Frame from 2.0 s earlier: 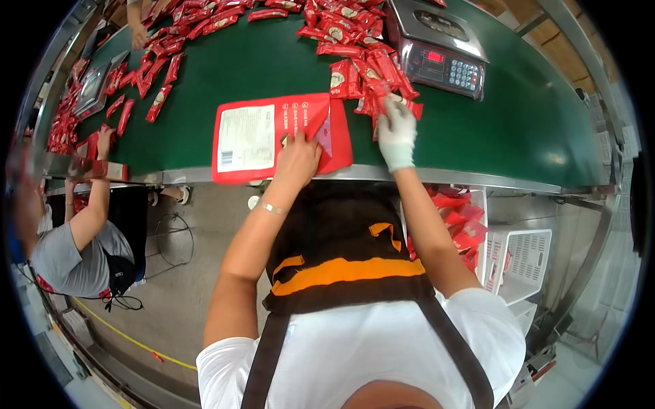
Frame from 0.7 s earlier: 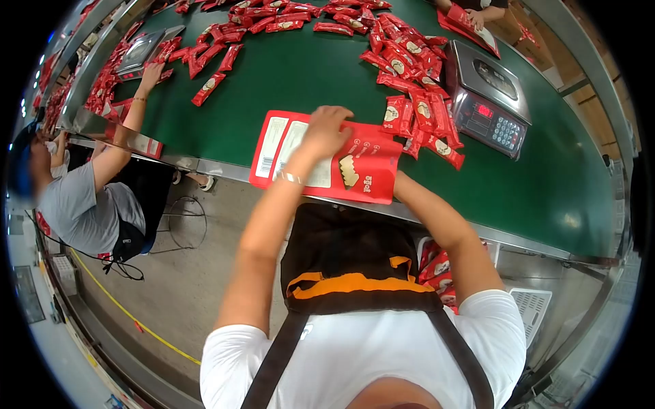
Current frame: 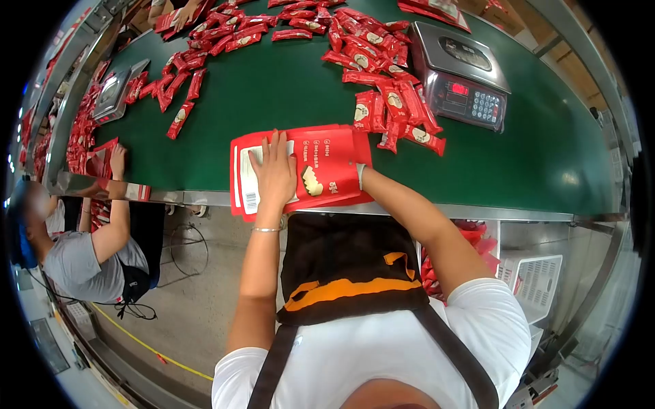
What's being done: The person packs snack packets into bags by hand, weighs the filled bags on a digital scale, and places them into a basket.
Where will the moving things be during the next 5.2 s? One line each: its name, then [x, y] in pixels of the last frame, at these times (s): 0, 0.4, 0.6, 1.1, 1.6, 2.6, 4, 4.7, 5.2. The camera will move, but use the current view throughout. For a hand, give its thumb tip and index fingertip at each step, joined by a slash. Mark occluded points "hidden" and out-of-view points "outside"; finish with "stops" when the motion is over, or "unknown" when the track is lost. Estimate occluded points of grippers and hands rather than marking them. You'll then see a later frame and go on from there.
pair of red snack packets: [368, 110] [368, 110] [366, 110] [387, 169] hidden hidden hidden hidden hidden
red snack packet: [365, 78] [365, 78] [365, 78] [365, 78] [365, 78] [365, 78] [384, 145] hidden hidden
left hand: [289, 155]/[280, 131] [289, 152]/[280, 131] [290, 151]/[281, 131] [287, 151]/[278, 133] [295, 151]/[284, 127] [296, 148]/[293, 131] [300, 154]/[299, 131] [312, 158]/[299, 131] [310, 130]/[306, 127]
right hand: [326, 180]/[320, 176] [406, 102]/[409, 85] [374, 101]/[375, 78] [389, 174]/[389, 155] [326, 178]/[317, 171] [389, 104]/[380, 85] [387, 158]/[389, 137] [310, 180]/[297, 166] [325, 161]/[321, 140]

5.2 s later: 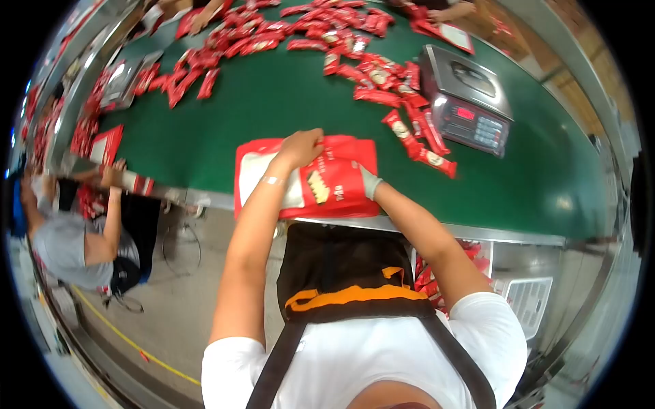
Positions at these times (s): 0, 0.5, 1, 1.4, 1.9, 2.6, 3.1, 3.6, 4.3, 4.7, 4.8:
red pouch bag with white label: [305, 181] [423, 92] [484, 98] [484, 98] [489, 95] [457, 327] hidden hidden hidden hidden hidden
red pouch bag with white label: hidden [301, 177] [301, 177] [301, 177] [301, 177] [301, 177] [301, 177] [297, 177] [292, 176] [312, 178] [316, 179]
red snack packet: [437, 162] [437, 162] [437, 162] [437, 162] [437, 162] [437, 162] [437, 162] [425, 178] [350, 172] hidden hidden
red snack packet: [401, 131] [401, 131] [401, 131] [401, 131] [401, 131] [401, 131] [401, 131] [401, 131] [351, 166] hidden hidden
left hand: [322, 142]/[317, 138] [376, 174]/[377, 152] [370, 206]/[367, 181] [370, 205]/[367, 181] [370, 203]/[364, 180] [369, 198]/[366, 175] [356, 191]/[352, 173] [340, 196]/[336, 183] [326, 179]/[320, 174] [361, 161]/[357, 157] [321, 140]/[319, 128]
right hand: [333, 173]/[330, 152] [448, 108]/[446, 109] [493, 165]/[476, 163] [477, 171]/[468, 172] [512, 102]/[509, 98] [467, 327]/[466, 327] [495, 294]/[490, 295] [435, 186]/[433, 168] [371, 185]/[354, 163] [332, 185]/[324, 177] [331, 184]/[324, 178]

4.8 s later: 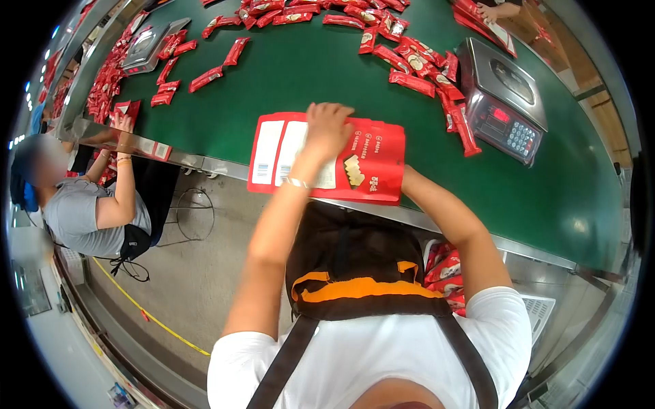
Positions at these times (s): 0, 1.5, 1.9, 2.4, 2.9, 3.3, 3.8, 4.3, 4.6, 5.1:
pair of red snack packets: [412, 83] [424, 119] [411, 174] hidden hidden hidden hidden hidden hidden hidden
pair of red snack packets: [464, 130] [464, 130] [464, 130] [464, 130] [445, 121] [440, 119] hidden hidden hidden hidden
red snack packet: [392, 58] [392, 58] [392, 58] [392, 58] [392, 58] [392, 58] [392, 58] [392, 58] [392, 58] [390, 110]
left hand: [350, 120]/[349, 108] [337, 140]/[329, 118] [340, 139]/[329, 115] [347, 142]/[343, 118] [347, 140]/[342, 120] [346, 140]/[342, 121] [341, 140]/[337, 114] unknown
right hand: [355, 168]/[348, 160] [438, 136]/[438, 110] [415, 180]/[403, 155] [424, 98]/[420, 92] [450, 128]/[458, 116] [440, 136]/[447, 118] [397, 158]/[391, 137] [358, 172]/[351, 155] [403, 131]/[396, 130] [401, 117]/[398, 106]

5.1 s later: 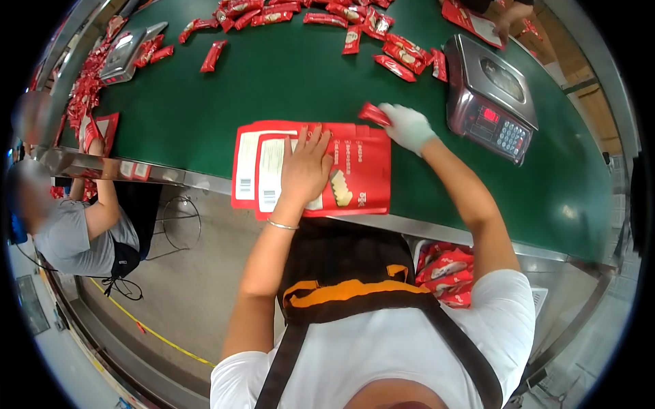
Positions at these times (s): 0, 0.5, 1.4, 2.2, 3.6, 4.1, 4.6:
red pouch bag with white label: [321, 176] [319, 174] [323, 165] [517, 101] [489, 352] [449, 335] hidden
left hand: [329, 152]/[325, 129] [342, 149]/[334, 137] [388, 136]/[383, 134] [336, 196]/[342, 174] [343, 153]/[320, 141] [339, 154]/[324, 141] [339, 166]/[333, 160]
right hand: [387, 121]/[384, 109] [358, 179]/[349, 164] [363, 178]/[360, 151] [502, 180]/[494, 171] [497, 354]/[494, 353] [440, 325]/[434, 327] [449, 136]/[454, 119]

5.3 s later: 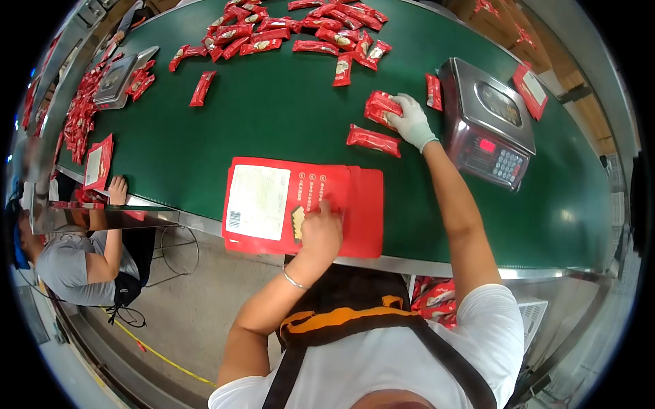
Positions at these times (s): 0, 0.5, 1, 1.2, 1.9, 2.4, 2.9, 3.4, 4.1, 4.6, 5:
red pouch bag with white label: [289, 207] [285, 211] [289, 212] [275, 208] [312, 226] [315, 214] [307, 218] [306, 214] [306, 218] stops
red snack packet: [374, 140] [350, 180] [345, 207] hidden hidden hidden hidden hidden hidden hidden hidden
left hand: [332, 220]/[327, 221] [329, 214]/[327, 215] [328, 211]/[328, 212] [327, 211]/[327, 211] [374, 234]/[371, 231] [311, 177]/[309, 178] [320, 216]/[317, 189] [315, 209]/[311, 177] [189, 142]/[173, 130] [198, 158]/[182, 160] [192, 168]/[180, 164]
right hand: [386, 111]/[389, 91] [375, 197]/[362, 175] [354, 223]/[333, 210] [348, 220]/[334, 206] [335, 225]/[328, 214] [329, 222]/[322, 213] [327, 215]/[318, 207] [375, 191]/[369, 183] [299, 188]/[303, 160] [301, 181]/[305, 162] [302, 179]/[304, 162]

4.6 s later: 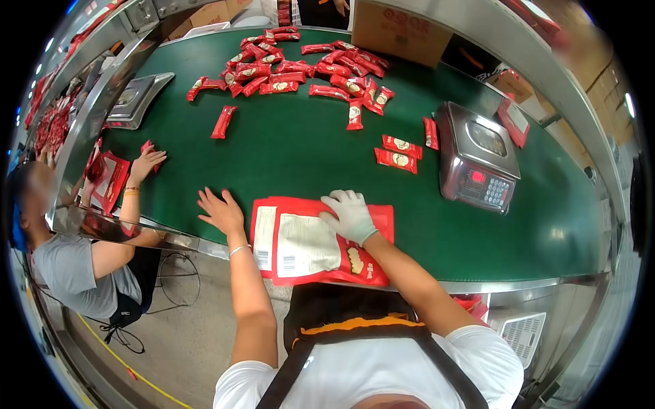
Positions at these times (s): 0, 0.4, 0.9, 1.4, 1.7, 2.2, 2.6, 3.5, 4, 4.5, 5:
left hand: [220, 188]/[202, 188] [215, 197]/[201, 192] [209, 203]/[190, 202] [208, 203]/[191, 200] [204, 203]/[185, 200] [205, 190]/[186, 189] [205, 189]/[187, 186] [205, 186]/[185, 184] [220, 174]/[196, 169] [220, 174]/[197, 168] [247, 168]/[219, 150]
right hand: [323, 213]/[326, 197] [324, 212]/[325, 197] [325, 211]/[325, 197] [327, 209]/[327, 197] [325, 209]/[324, 193] [318, 201]/[322, 172] [312, 209]/[309, 176] [296, 214]/[281, 193] [298, 208]/[285, 187] [297, 210]/[284, 188] [294, 181]/[285, 158]

